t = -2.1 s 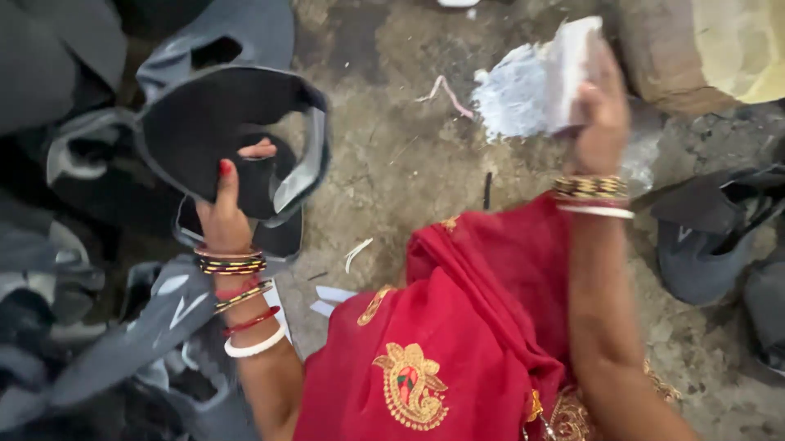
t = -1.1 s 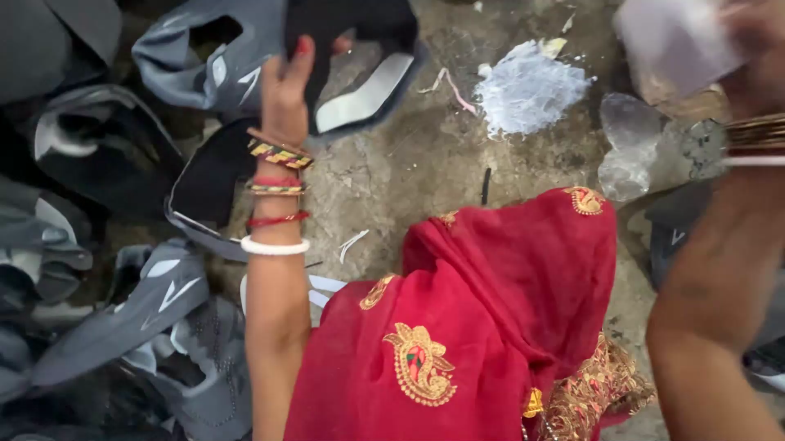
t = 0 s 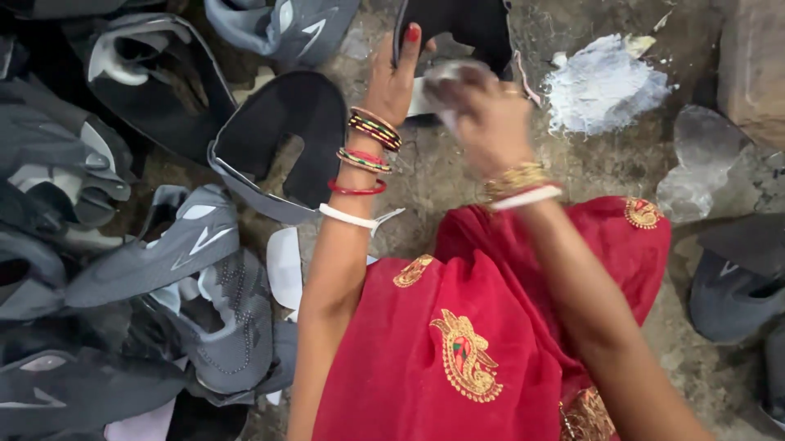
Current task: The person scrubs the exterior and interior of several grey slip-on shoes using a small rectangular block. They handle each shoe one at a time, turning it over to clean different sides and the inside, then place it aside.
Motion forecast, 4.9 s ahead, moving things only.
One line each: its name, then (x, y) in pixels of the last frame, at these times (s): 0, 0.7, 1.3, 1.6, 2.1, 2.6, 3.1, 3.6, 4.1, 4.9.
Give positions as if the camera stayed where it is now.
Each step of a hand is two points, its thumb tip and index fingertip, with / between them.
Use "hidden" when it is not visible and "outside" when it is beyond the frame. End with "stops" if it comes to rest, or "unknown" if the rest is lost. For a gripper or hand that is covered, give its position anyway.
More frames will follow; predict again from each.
small rectangular block: (449, 93) (426, 86) (408, 80) (405, 71) (412, 79) (467, 85) (460, 77) (452, 69) (486, 115) (477, 34)
grey slip-on shoe upper: (454, 51) (462, 85) (399, 69) (399, 63) (415, 58) (485, 72) (471, 32) (469, 24) (462, 39) (429, 89)
left hand: (412, 33)/(423, 47) (418, 109)/(443, 63) (376, 101)/(369, 77) (380, 97)/(370, 82) (384, 92)/(367, 79) (448, 106)/(449, 60) (450, 27)/outside (452, 0)/outside (444, 50)/(443, 24) (396, 132)/(420, 88)
right hand: (463, 114)/(448, 83) (441, 111)/(435, 83) (418, 100)/(397, 66) (408, 113)/(388, 79) (416, 126)/(402, 88) (445, 127)/(438, 86) (425, 115)/(411, 94) (444, 105)/(426, 76) (506, 135)/(484, 100) (522, 25)/(482, 7)

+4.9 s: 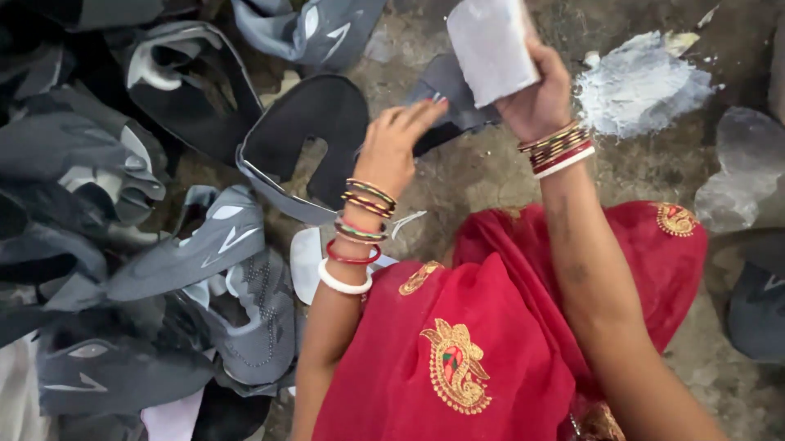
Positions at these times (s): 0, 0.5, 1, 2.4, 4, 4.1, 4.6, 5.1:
small rectangular block: (493, 49) (466, 66) (488, 90) (450, 23) (665, 108) (659, 106) (688, 111) (591, 132)
grey slip-on shoe upper: (444, 104) (419, 114) (424, 117) (434, 106) hidden hidden hidden hidden
grey slip-on shoe upper: (304, 145) (304, 145) (304, 145) (304, 145) (304, 145) (317, 162) (374, 92) (429, 81)
left hand: (412, 146)/(434, 104) (456, 169)/(456, 126) (433, 155)/(448, 131) (414, 129)/(421, 101) (309, 152)/(279, 124) (272, 166)/(241, 153) (347, 123)/(329, 108) unknown
right hand: (539, 39)/(499, 22) (479, 86)/(473, 36) (486, 129)/(467, 96) (455, 68)/(431, 38) (633, 123)/(671, 90) (635, 120)/(677, 87) (651, 115)/(694, 86) (616, 144)/(610, 103)

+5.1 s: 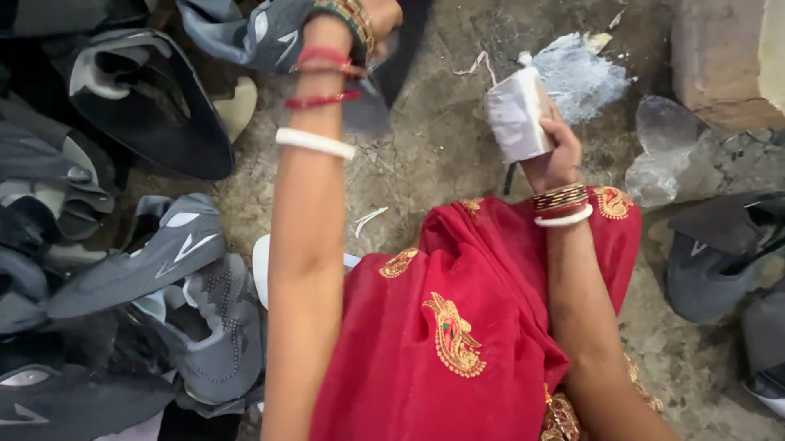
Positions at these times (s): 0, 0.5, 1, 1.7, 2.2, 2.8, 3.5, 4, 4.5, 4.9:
small rectangular block: (520, 115) (466, 123) (422, 111) (374, 97) (344, 96) (347, 102) (373, 116) (394, 126) (404, 112) (386, 68)
grey slip-on shoe upper: (367, 73) (416, 60) (422, 65) (386, 77) (333, 88) (341, 86) (406, 34) (420, 37) (419, 35) (399, 33)
right hand: (542, 123)/(534, 89) (491, 124)/(468, 92) (409, 110)/(407, 84) (391, 124)/(378, 95) (346, 119)/(327, 86) (353, 138)/(335, 105) (373, 136)/(356, 115) (409, 106)/(388, 93) (420, 125)/(390, 97) (392, 103)/(370, 89)

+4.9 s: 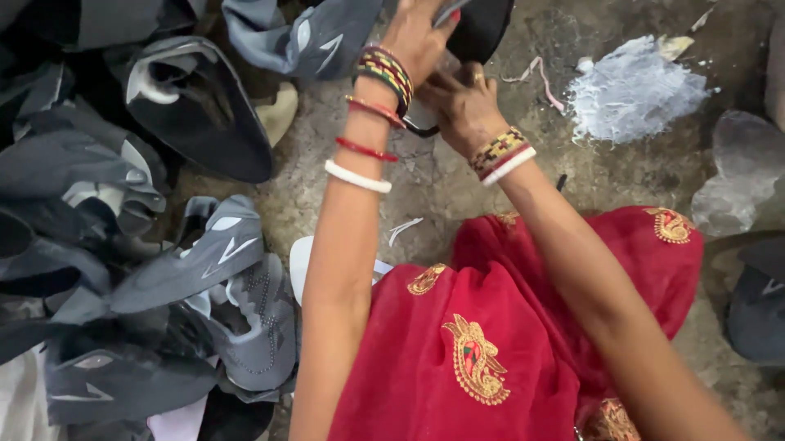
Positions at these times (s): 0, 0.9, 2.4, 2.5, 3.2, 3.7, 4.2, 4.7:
small rectangular block: (442, 76) hidden hidden hidden (440, 51) (496, 85) (464, 48) (529, 59)
grey slip-on shoe upper: (460, 43) (465, 42) (427, 105) (428, 108) (403, 126) (417, 120) (409, 121) (432, 111)
left hand: (452, 20)/outside (457, 40)/outside (368, 146)/(369, 123) (365, 147)/(368, 123) (446, 167)/(441, 125) (432, 156)/(430, 128) (430, 157)/(422, 128) (419, 134)/(419, 121)
right hand: (445, 113)/(422, 98) (448, 105)/(430, 83) unknown

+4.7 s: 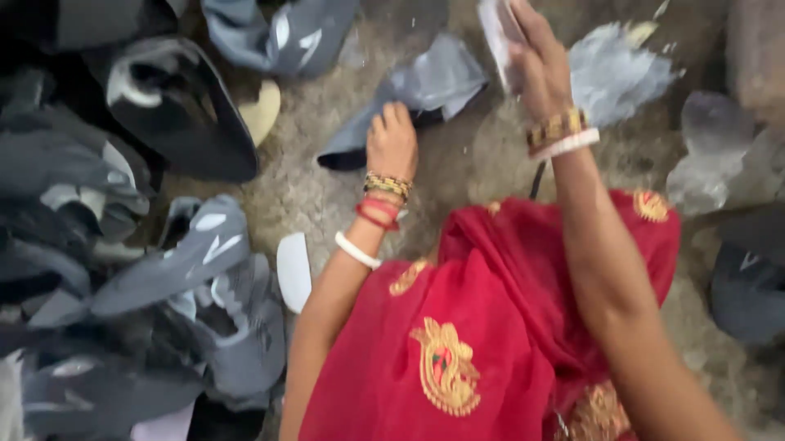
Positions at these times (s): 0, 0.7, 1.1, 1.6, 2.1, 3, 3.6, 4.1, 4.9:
small rectangular block: (500, 43) (423, 33) (429, 42) (421, 44) (412, 41) (401, 105) (554, 46) (616, 57) (618, 88)
grey slip-on shoe upper: (411, 100) (416, 124) (419, 107) (417, 110) (411, 115) (422, 81) (416, 95) hidden hidden
left hand: (400, 124)/(399, 112) (395, 123)/(398, 81) (424, 99)/(418, 74) (408, 84)/(401, 81) (391, 112)/(388, 100) (388, 140)/(390, 117) (386, 138)/(363, 115) (669, 135)/(666, 71) (211, 152)/(205, 152)
right hand: (514, 66)/(506, 24) (436, 67)/(412, 32) (456, 47)/(452, 1) (438, 66)/(429, 21) (432, 70)/(414, 33) (430, 137)/(399, 111) (567, 68)/(578, 18) (617, 74)/(640, 34) (548, 104)/(549, 72)

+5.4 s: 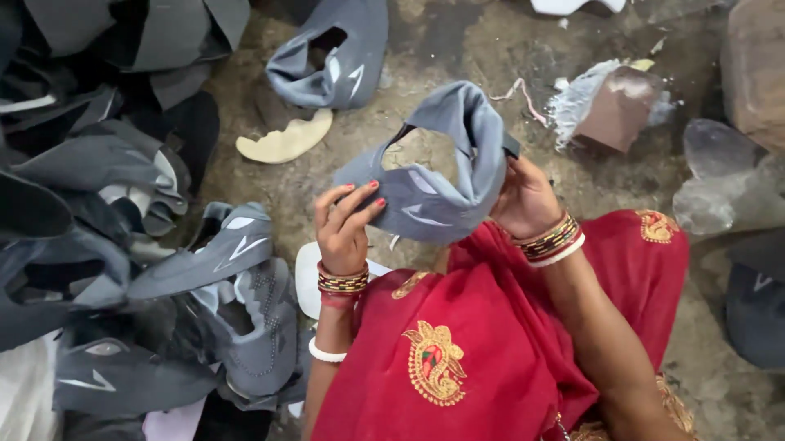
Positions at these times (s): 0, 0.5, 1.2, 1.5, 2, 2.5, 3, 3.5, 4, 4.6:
grey slip-on shoe upper: (432, 165) (452, 185) (463, 153) (468, 167) (469, 155) (431, 161) (429, 160) (433, 162) (417, 165) (510, 113)
left hand: (367, 211)/(380, 199) (417, 204)/(426, 189) (420, 186)/(439, 177) (482, 238)/(464, 187) (452, 214)/(441, 185) (402, 174)/(396, 165) (389, 166)/(386, 165) (352, 178)/(364, 159) (380, 210)/(389, 195) (471, 224)/(474, 181)
right hand: (517, 150)/(481, 149) (502, 178)/(492, 180) (539, 144)/(519, 156) (544, 140)/(520, 158) (488, 192)/(498, 133) (448, 211)/(464, 141) (444, 196)/(450, 157) (448, 216)/(434, 196) (472, 218)/(460, 209) (515, 173)/(518, 141)

